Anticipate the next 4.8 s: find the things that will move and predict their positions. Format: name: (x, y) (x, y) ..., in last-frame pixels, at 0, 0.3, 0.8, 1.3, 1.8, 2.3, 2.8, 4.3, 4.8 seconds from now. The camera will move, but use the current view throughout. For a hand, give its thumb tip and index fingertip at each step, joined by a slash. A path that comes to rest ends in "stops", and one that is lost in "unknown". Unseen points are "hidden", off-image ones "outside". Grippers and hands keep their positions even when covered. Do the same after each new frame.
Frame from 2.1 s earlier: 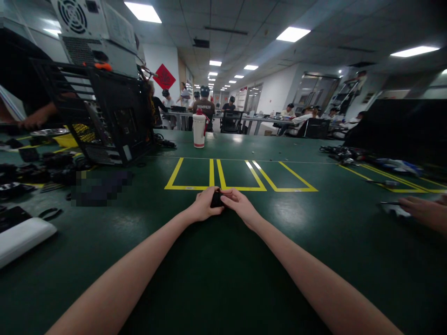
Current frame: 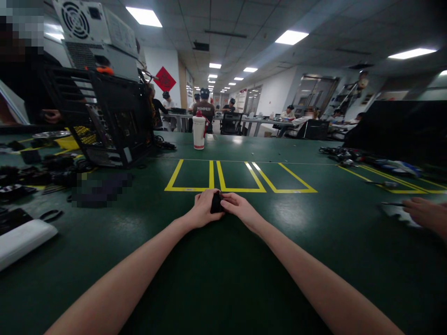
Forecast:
right hand: (223, 202)/(220, 197) (222, 206)/(221, 195) (223, 210)/(223, 197) (224, 202)/(221, 196) (223, 205)/(222, 195) (229, 207)/(226, 193) (229, 211)/(227, 197) (265, 286)/(262, 260) (308, 272)/(306, 255)

